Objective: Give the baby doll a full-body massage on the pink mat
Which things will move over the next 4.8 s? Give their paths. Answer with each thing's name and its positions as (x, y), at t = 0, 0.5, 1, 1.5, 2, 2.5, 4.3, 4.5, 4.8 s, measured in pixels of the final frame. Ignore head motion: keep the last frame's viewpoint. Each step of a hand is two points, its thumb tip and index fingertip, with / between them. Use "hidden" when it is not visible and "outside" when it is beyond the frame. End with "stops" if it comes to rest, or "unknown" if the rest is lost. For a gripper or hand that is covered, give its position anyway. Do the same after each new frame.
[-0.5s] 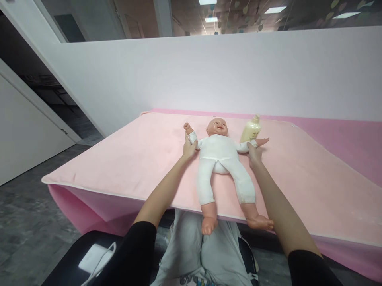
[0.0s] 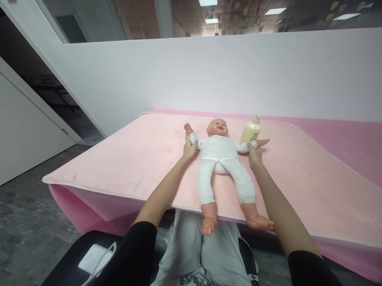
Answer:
left hand: (197, 141)/(187, 131) (197, 141)/(187, 130) (197, 142)/(187, 131) (200, 141)/(185, 133) (197, 143)/(190, 129) (204, 146)/(210, 136) unknown

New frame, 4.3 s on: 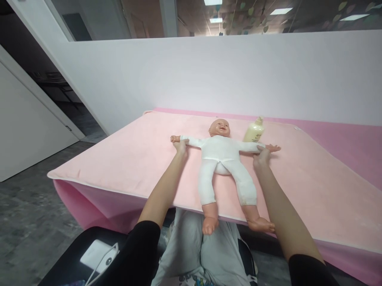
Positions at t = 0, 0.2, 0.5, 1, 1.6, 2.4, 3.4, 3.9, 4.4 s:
right hand: (259, 145)/(270, 139) (264, 146)/(270, 142) (281, 146)/(283, 141) (222, 121)/(222, 118) (223, 122)/(221, 119) (224, 122)/(222, 120) (223, 123)/(223, 120) (224, 123)/(223, 120) (226, 124)/(224, 120)

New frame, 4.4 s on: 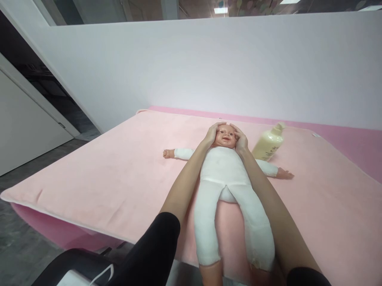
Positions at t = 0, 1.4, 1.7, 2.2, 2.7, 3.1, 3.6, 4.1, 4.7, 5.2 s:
left hand: (221, 127)/(226, 124) (226, 143)/(220, 124) (221, 137)/(221, 125) (219, 133)/(220, 125) (224, 139)/(221, 125) (223, 136)/(219, 125) (222, 137)/(220, 125) (226, 140)/(219, 124) (222, 137)/(219, 125) (219, 133)/(219, 125)
right hand: (233, 130)/(230, 125) (225, 143)/(233, 125) (228, 140)/(233, 125) (230, 138)/(233, 126) (228, 140)/(234, 126) (230, 138)/(234, 126) (228, 140)/(233, 127) (226, 142)/(234, 126) (230, 137)/(233, 126) (231, 135)/(232, 126)

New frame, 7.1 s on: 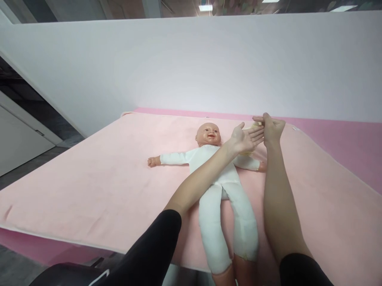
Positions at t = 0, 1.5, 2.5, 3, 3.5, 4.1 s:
baby doll with white cloth body: (216, 174) (216, 174) (216, 174) (212, 185) (213, 184) (212, 180)
left hand: (246, 124)/(262, 126) (245, 125)/(260, 125) (237, 138)/(244, 147) (223, 171)/(219, 176) (223, 169)/(222, 156) (195, 155)/(197, 147)
right hand: (265, 111)/(256, 118) (269, 116)/(258, 120) (264, 116)/(259, 116) (220, 146)/(216, 148) (223, 158)/(219, 161) (206, 171)/(203, 176)

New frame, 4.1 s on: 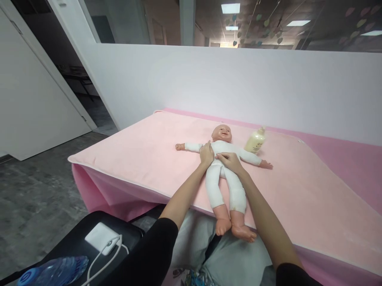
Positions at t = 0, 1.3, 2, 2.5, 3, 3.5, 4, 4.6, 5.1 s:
left hand: (210, 146)/(212, 141) (225, 157)/(231, 157) (228, 155)/(223, 144) (218, 148)/(212, 143) (209, 151)/(215, 147) (227, 161)/(236, 162) (225, 153)/(224, 144) (222, 146)/(214, 140) (208, 147)/(202, 147)
right hand: (218, 155)/(215, 159) (233, 150)/(232, 147) (234, 150)/(232, 147) (224, 155)/(220, 155) (221, 152)/(222, 145) (236, 150)/(233, 148) (232, 157)/(227, 158) (223, 151)/(229, 145) (238, 153)/(240, 153)

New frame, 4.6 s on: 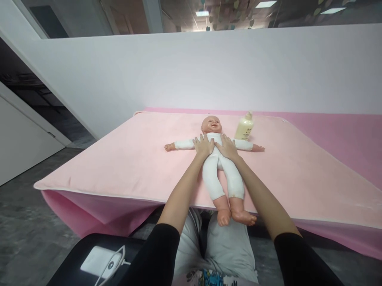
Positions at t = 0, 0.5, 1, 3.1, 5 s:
left hand: (213, 138)/(204, 133) (199, 141)/(193, 143) (189, 140)/(187, 142) (196, 140)/(187, 128) (196, 143)/(198, 130)
right hand: (215, 142)/(220, 136) (229, 142)/(232, 142) (242, 142)/(247, 142) (246, 137)/(261, 134) (237, 140)/(242, 127)

